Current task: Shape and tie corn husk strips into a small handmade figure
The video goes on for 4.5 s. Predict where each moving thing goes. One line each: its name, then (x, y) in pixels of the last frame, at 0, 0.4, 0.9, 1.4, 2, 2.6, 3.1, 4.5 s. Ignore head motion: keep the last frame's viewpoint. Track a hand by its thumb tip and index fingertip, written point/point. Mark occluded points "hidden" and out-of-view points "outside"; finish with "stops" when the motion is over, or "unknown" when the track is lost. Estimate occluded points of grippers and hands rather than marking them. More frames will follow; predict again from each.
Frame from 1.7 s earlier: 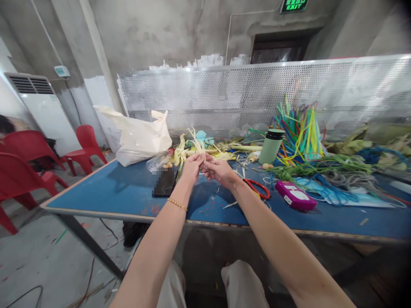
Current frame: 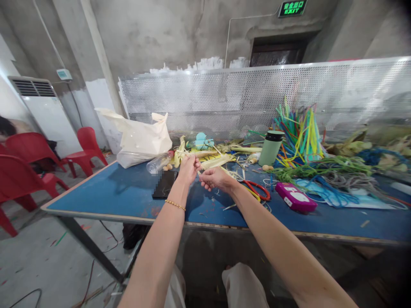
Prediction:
pale corn husk strip bundle: (198, 171) (200, 173) (208, 169) (213, 168) (212, 165) stops
left hand: (197, 153)/(196, 156) (204, 153)/(203, 158) (216, 168)/(209, 171) (218, 172)/(214, 178) (216, 165)/(214, 171) (212, 166)/(211, 170) (209, 169)/(209, 172) (208, 170)/(209, 172)
right hand: (196, 177)/(201, 182) (197, 179)/(202, 184) (208, 172)/(210, 174) (209, 164)/(213, 170) (211, 162)/(215, 165) (215, 157)/(219, 161) (209, 164)/(205, 164) (212, 168)/(212, 174)

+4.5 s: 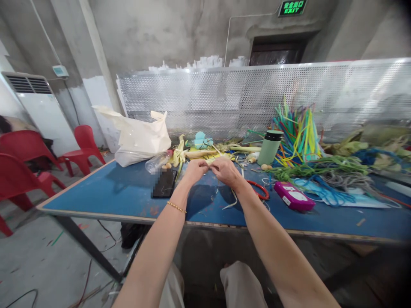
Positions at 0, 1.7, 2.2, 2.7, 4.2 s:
pale corn husk strip bundle: (209, 165) (206, 165) (206, 166) (205, 167) (201, 159)
tangle of green twine: (290, 173) (290, 173) (292, 172) (292, 174) (236, 170)
left hand: (208, 169)/(208, 171) (206, 167)/(206, 170) (205, 168)/(206, 171) (205, 169)/(206, 172) (204, 159)/(203, 162)
right hand: (211, 167)/(211, 173) (251, 170)/(254, 169) (252, 166)/(255, 166) (252, 172)/(255, 169) (234, 168)/(235, 166)

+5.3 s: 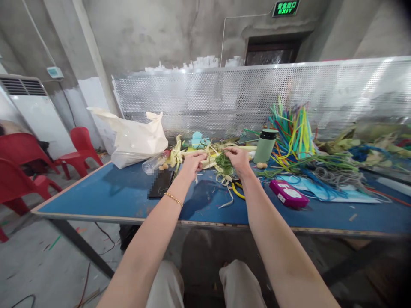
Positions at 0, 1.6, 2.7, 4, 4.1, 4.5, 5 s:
tangle of green twine: (223, 162) (217, 167) stops
left hand: (210, 155)/(206, 156) (197, 157)/(196, 159) (216, 155)/(213, 155) (209, 153)/(207, 153) (209, 153)/(206, 153) (211, 157)/(207, 157) (215, 155)/(211, 154)
right hand: (224, 152)/(222, 150) (250, 143)/(246, 142) unknown

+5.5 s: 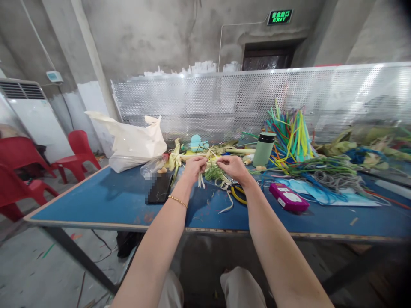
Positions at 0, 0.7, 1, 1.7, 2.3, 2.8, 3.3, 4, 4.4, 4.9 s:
pale corn husk strip bundle: (205, 165) (206, 166) (206, 166) (208, 165) (209, 165) (208, 164) (213, 165) (208, 162) (213, 164) (209, 161)
left hand: (210, 160)/(207, 162) (210, 164)/(207, 164) (210, 163)/(208, 163) (213, 166)/(209, 166) (213, 165)/(210, 166) (208, 169)/(205, 170) (215, 174)/(215, 176) (204, 162)/(204, 166) (211, 173)/(214, 176) (208, 161)/(207, 164)
right hand: (218, 163)/(215, 165) (210, 162)/(207, 165) (212, 165)/(211, 168) (216, 161)/(214, 163) (216, 161)/(214, 163) (213, 165)/(209, 167) (216, 164)/(215, 165) (210, 166)/(208, 168) (214, 163)/(214, 165) (209, 167)/(210, 168)

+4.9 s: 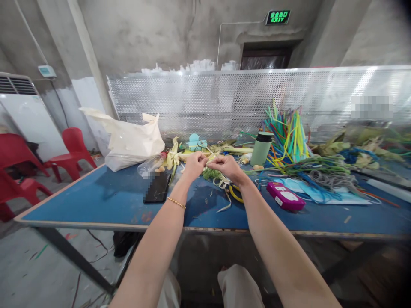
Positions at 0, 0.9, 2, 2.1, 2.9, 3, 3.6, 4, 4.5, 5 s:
left hand: (207, 160)/(206, 163) (213, 160)/(209, 162) (208, 158)/(206, 161) (205, 159)/(205, 162) (217, 163)/(213, 165) (214, 155)/(208, 160) (207, 157)/(205, 155) (207, 160)/(209, 162) (210, 161)/(213, 161) (211, 166)/(211, 162)
right hand: (207, 166)/(209, 167) (211, 162)/(213, 167) (207, 162)/(209, 164) (208, 162)/(208, 165) (215, 159)/(217, 162) (211, 157)/(214, 161) (211, 161)/(209, 162) (208, 161)/(209, 166) (211, 157)/(211, 162) (210, 157)/(213, 162)

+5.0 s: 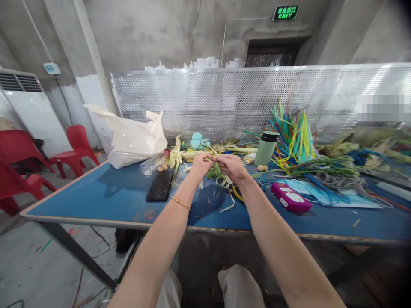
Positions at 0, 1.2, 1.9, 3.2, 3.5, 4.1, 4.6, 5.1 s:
right hand: (214, 156)/(217, 162) (215, 165)/(211, 161) (213, 158)/(213, 160) (214, 160)/(214, 161) stops

